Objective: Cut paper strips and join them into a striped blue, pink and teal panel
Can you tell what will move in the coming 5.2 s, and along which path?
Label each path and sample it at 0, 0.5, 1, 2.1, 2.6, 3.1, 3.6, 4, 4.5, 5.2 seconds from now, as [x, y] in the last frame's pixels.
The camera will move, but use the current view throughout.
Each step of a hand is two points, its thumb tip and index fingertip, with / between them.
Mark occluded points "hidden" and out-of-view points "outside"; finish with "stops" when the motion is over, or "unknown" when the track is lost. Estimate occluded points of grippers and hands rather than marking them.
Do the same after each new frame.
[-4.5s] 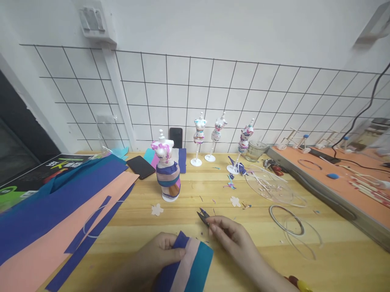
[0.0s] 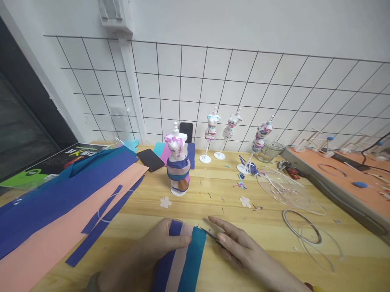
striped blue, pink and teal paper panel: [179, 258] [180, 260] [179, 267] [182, 262] stops
yellow and black thread snips: [215, 238] [217, 237] [213, 251] [214, 248] [208, 248] [213, 244] [225, 234] [223, 235] [207, 234] [209, 235]
left hand: [199, 240]/[205, 231] [199, 243]/[203, 238] [199, 248]/[199, 235] [193, 236]/[188, 232] [189, 234]/[195, 243] [185, 227]/[190, 234] [174, 207]/[170, 223] [168, 208]/[175, 207] [194, 237]/[197, 237] [188, 230]/[192, 239]
right hand: [218, 232]/[206, 218] [218, 227]/[208, 218] [212, 237]/[199, 226] [211, 236]/[199, 225] [209, 248]/[198, 224] [212, 237]/[203, 219] [224, 222]/[226, 238] [219, 222]/[219, 241] [209, 244]/[201, 217] [211, 245]/[200, 225]

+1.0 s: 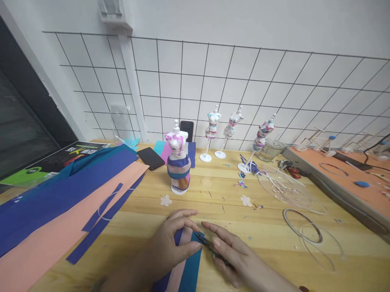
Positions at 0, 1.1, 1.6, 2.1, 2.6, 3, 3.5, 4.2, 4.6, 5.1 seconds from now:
yellow and black thread snips: [213, 250] [215, 247] [208, 246] [214, 242] [226, 233] [224, 233] [207, 232] [209, 234] [219, 237] [219, 237]
left hand: [199, 247]/[199, 233] [193, 235]/[189, 230] [190, 232]/[196, 241] [186, 225]/[190, 232] [174, 205]/[171, 222] [169, 207]/[175, 205] [194, 235]/[198, 236] [188, 228]/[192, 237] [173, 203]/[179, 205] [153, 205]/[165, 201]
right hand: [213, 235]/[200, 225] [212, 235]/[200, 223] [209, 246]/[199, 222] [213, 235]/[203, 218] [225, 221]/[226, 236] [219, 221]/[220, 240] [209, 243]/[201, 216] [212, 244]/[200, 223] [217, 226]/[217, 248] [215, 225]/[217, 248]

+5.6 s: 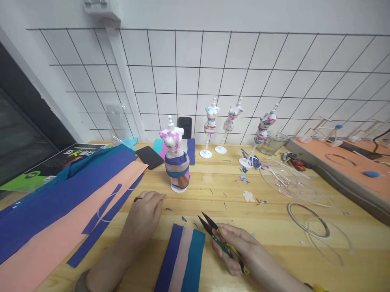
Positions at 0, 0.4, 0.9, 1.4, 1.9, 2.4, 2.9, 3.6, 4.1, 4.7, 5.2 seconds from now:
yellow and black thread snips: [219, 237] [220, 237] [220, 238] [227, 229] [229, 231] [229, 230] [247, 210] [229, 236] [229, 233] [228, 234] [237, 219]
pale pink paper flower: [164, 199] [165, 198] [162, 197] [184, 214] [213, 237] [211, 233] [223, 215] [233, 198] stops
left hand: [158, 201]/[166, 197] [168, 198]/[165, 208] [169, 197]/[164, 207] [178, 214]/[185, 211] [195, 238]/[210, 232] [187, 235]/[207, 229] [186, 228]/[200, 218] [197, 250]/[216, 236] [196, 248]/[214, 235] [196, 249]/[214, 237] [184, 226]/[195, 215]
right hand: [217, 226]/[219, 251] [216, 226]/[218, 253] [216, 227]/[217, 252] [216, 234]/[210, 238] [212, 236]/[224, 255] [211, 235]/[221, 252] [239, 211]/[232, 203] [207, 237]/[209, 250] [209, 235]/[206, 245] [212, 237]/[213, 249] [228, 217]/[221, 222]

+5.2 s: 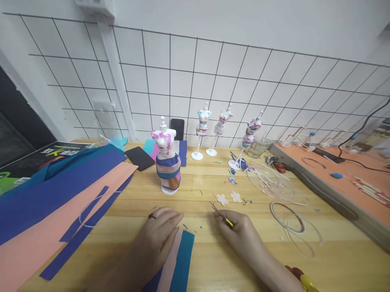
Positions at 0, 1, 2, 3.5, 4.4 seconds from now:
striped blue, pink and teal paper panel: [174, 262] [174, 262] [174, 262] [179, 259] [184, 259]
yellow and black thread snips: [225, 219] [240, 203] [266, 192] [222, 230] [224, 224]
left hand: [174, 227]/[186, 216] [172, 223]/[181, 213] [165, 212]/[172, 205] [187, 239]/[186, 225] [196, 252]/[198, 254]
right hand: [217, 217]/[210, 222] [225, 203]/[232, 211] [249, 185]/[248, 188] [205, 230]/[201, 218] [206, 221]/[203, 215]

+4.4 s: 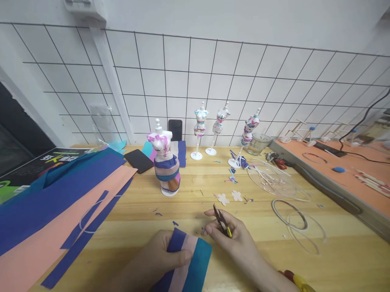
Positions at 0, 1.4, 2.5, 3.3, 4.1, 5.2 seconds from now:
striped blue, pink and teal paper panel: [184, 263] [177, 257] [177, 259] stops
yellow and black thread snips: [224, 225] [211, 219] [206, 233] stops
left hand: [196, 255]/[199, 257] [186, 226]/[193, 230] [189, 231]/[193, 238] [189, 230]/[195, 237] [188, 231]/[192, 241] [189, 231]/[196, 238]
right hand: [205, 223]/[203, 216] [212, 218]/[212, 233] [206, 227]/[206, 248] [206, 227]/[208, 249] [205, 228]/[211, 251] [204, 227]/[207, 251]

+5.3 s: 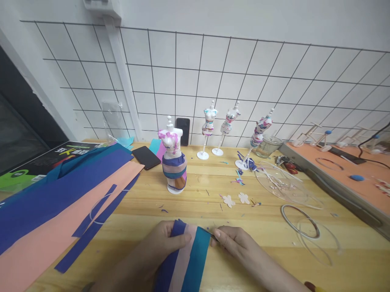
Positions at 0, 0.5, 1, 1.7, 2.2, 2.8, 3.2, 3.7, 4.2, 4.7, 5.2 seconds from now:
striped blue, pink and teal paper panel: [183, 257] [182, 258] [184, 260] [183, 262] [184, 263] [184, 262] [184, 263] stops
yellow and black thread snips: [211, 233] [211, 233] [208, 231] [206, 233] [206, 233] [205, 234] [204, 233] [200, 237] [200, 237] [199, 238] [212, 216]
left hand: [197, 236]/[204, 235] [199, 243]/[204, 235] [200, 247]/[199, 248] [201, 249]/[200, 248] [201, 250]/[200, 248] [197, 232]/[198, 246] [198, 232]/[198, 247] [199, 235]/[201, 250] [201, 236]/[200, 251] [201, 236]/[200, 251] [200, 236]/[199, 247]
right hand: [211, 228]/[213, 252] [211, 227]/[213, 251] [209, 228]/[218, 255] [206, 228]/[218, 252] [206, 229]/[220, 252] [206, 229]/[217, 252] [206, 230]/[214, 255] [203, 233]/[213, 257] [201, 234]/[210, 258] [201, 235]/[213, 258] [215, 217]/[212, 227]

